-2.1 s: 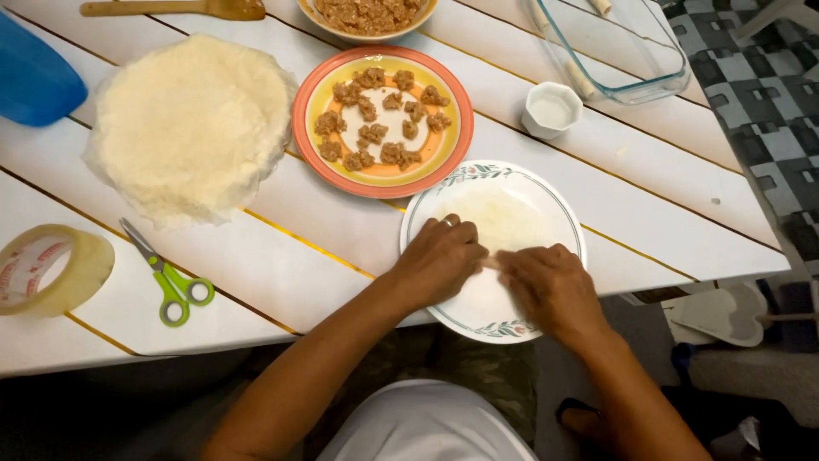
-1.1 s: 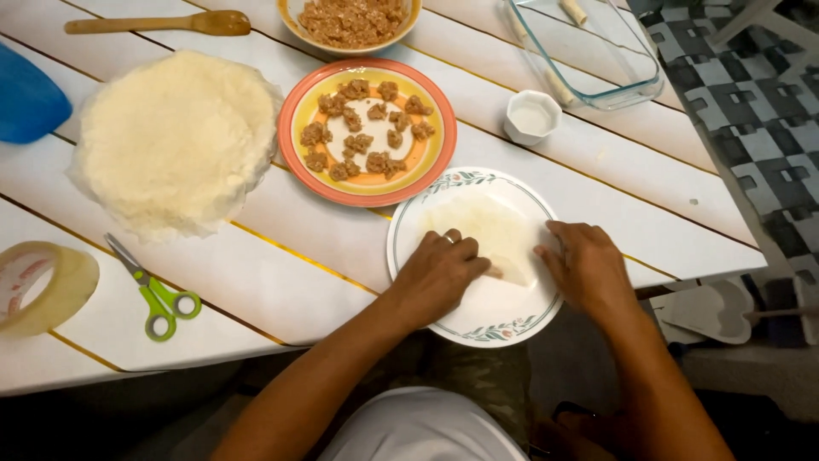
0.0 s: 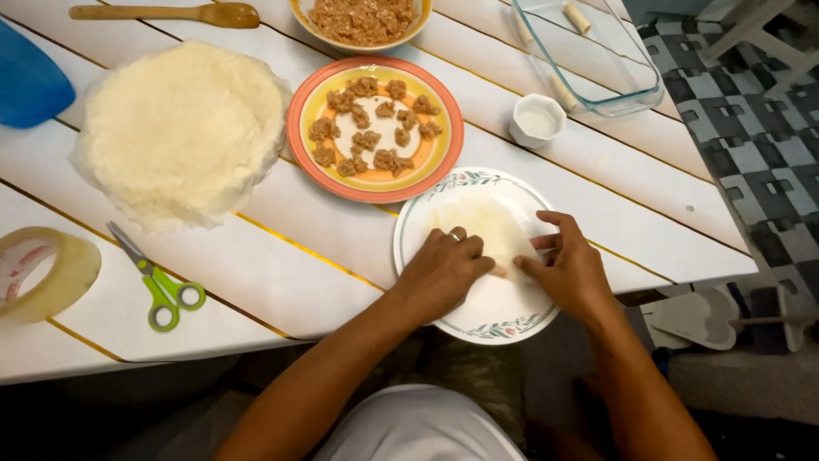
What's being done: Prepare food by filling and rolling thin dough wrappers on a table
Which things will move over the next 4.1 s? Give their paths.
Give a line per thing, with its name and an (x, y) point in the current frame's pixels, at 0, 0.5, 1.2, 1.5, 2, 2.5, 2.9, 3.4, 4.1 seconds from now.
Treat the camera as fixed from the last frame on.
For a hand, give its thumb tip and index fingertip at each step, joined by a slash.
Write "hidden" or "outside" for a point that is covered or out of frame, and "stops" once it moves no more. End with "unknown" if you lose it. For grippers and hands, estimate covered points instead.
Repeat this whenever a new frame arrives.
right hand: (521, 267)/(541, 219) (532, 246)/(565, 206) (509, 258)/(519, 217) (525, 252)/(534, 215) (511, 274)/(534, 222) (502, 265)/(523, 210) (506, 267)/(519, 213) (521, 262)/(519, 221) (509, 221)/(513, 199)

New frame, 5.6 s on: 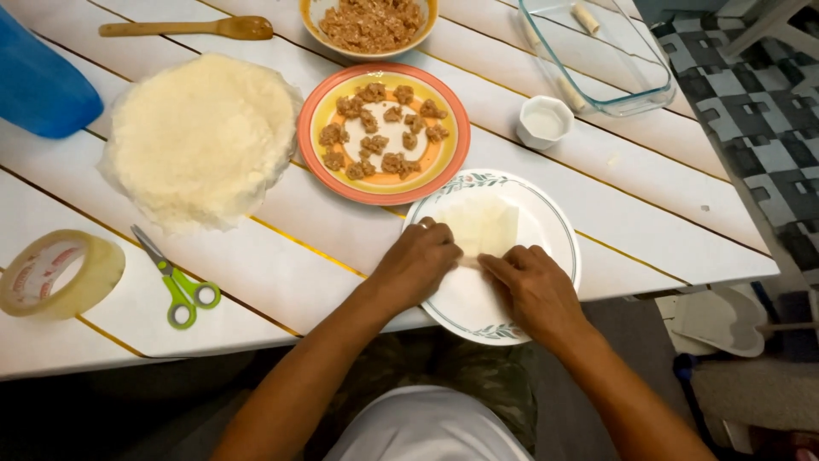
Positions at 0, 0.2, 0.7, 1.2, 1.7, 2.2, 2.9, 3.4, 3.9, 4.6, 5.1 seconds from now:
thin spring roll wrapper with meat filling: (480, 234) (480, 234) (481, 234) (484, 234) (494, 236) (491, 235) (494, 236) stops
left hand: (454, 263)/(454, 261) (452, 262)/(449, 261) (446, 259)/(444, 259) (449, 254)/(457, 253) (473, 272)/(495, 258) (474, 282)/(494, 249) (491, 295)/(501, 263) (487, 297)/(496, 264) stops
right hand: (494, 273)/(485, 261) (493, 273)/(481, 261) (495, 272)/(472, 256) (495, 274)/(476, 258) (499, 289)/(488, 251) (492, 240)/(496, 234) (507, 243)/(509, 241) (507, 249)/(514, 241) (527, 237)/(518, 229) (523, 247)/(491, 225) (529, 240)/(519, 210)

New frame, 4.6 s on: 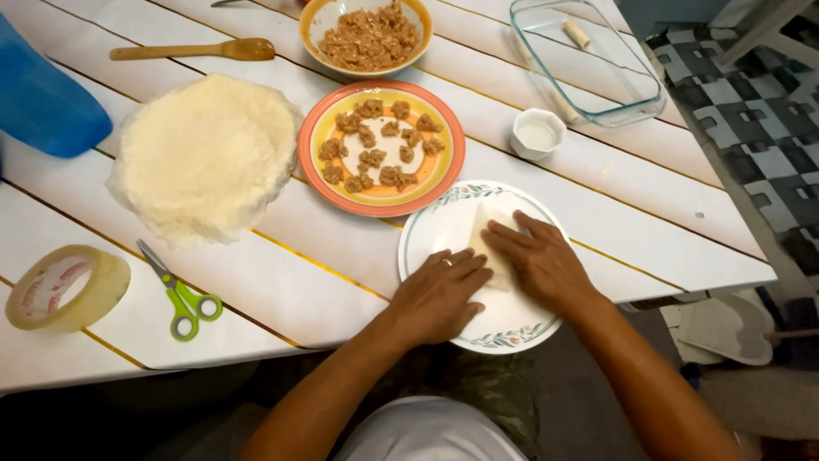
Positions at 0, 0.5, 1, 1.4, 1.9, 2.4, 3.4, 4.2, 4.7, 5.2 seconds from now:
right hand: (519, 255)/(487, 235) (524, 248)/(514, 219) (500, 262)/(497, 213) (536, 181)/(544, 146) (521, 164)/(535, 151) (541, 176)/(538, 145) (524, 261)/(503, 220) (490, 277)/(476, 236) (496, 243)/(486, 208) (520, 287)/(506, 246)

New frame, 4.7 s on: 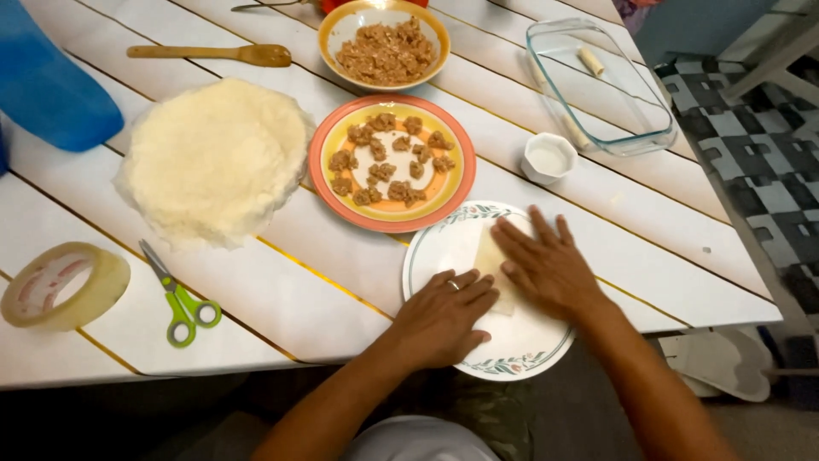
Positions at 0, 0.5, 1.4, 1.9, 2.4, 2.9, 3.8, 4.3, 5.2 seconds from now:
left hand: (490, 336)/(498, 296) (488, 337)/(496, 295) (479, 340)/(495, 272) (461, 319)/(489, 270) (461, 320)/(492, 273) (461, 320)/(491, 275) (465, 322)/(495, 281) (466, 322)/(494, 275) (467, 320)/(502, 281)
right hand: (502, 266)/(493, 229) (524, 312)/(512, 269) (499, 333)/(494, 300) (494, 308)/(490, 304) (482, 316)/(493, 302) (530, 209)/(552, 168) (531, 185)/(545, 167) (653, 192)/(645, 202) (497, 321)/(488, 308)

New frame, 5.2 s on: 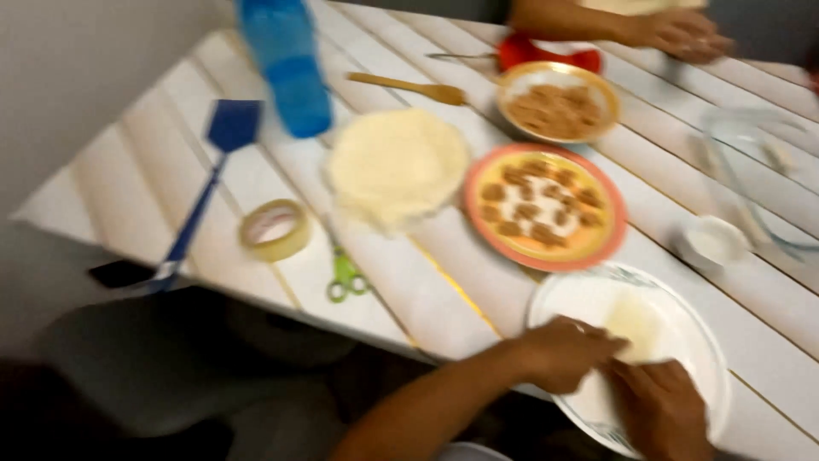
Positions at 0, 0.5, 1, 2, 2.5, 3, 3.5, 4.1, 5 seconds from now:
left hand: (580, 368)/(628, 343) (573, 370)/(619, 364) (568, 363)/(618, 357) (601, 361)/(595, 355) (604, 357)/(606, 350) (614, 350)/(610, 348) (617, 331)/(620, 331) (610, 341)/(614, 338) (614, 343)/(613, 342)
right hand: (617, 379)/(610, 362) (597, 374)/(619, 363) (692, 272)/(699, 238) (629, 376)/(625, 362) (631, 369)/(626, 362) (628, 373)/(630, 359) (638, 359)/(635, 350) (641, 355)/(643, 338) (636, 359)/(636, 351)

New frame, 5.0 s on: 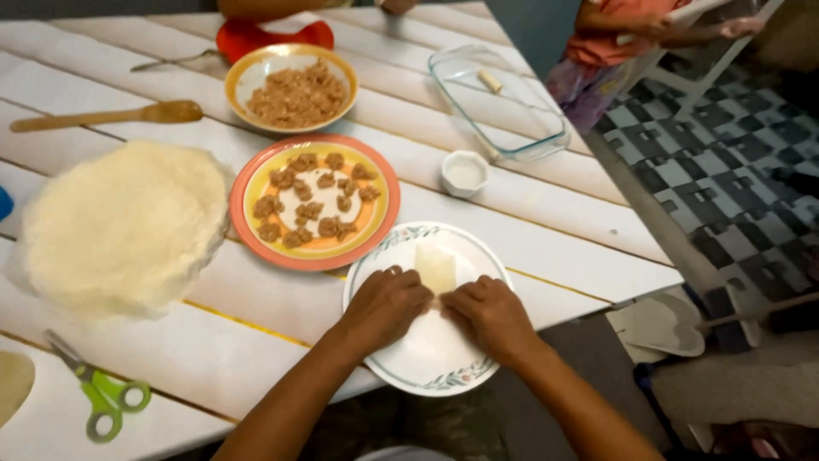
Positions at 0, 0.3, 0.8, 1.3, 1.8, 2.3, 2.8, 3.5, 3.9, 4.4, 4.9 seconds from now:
left hand: (426, 304)/(427, 302) (426, 308)/(428, 298) (426, 300)/(423, 299) (422, 301)/(424, 294) (420, 291)/(421, 290) (423, 295)/(423, 289) (424, 294)/(425, 284) (424, 288)/(419, 286) (422, 288)/(420, 282) (424, 284)/(429, 271) (425, 278)/(424, 272)
right hand: (447, 308)/(445, 301) (449, 305)/(444, 299) (450, 304)/(446, 300) (449, 300)/(447, 293) (453, 299)/(448, 295) (452, 295)/(445, 291) (454, 293)/(447, 289) (449, 293)/(442, 285) (448, 288)/(444, 282) (453, 284)/(444, 276) (452, 277)/(445, 271)

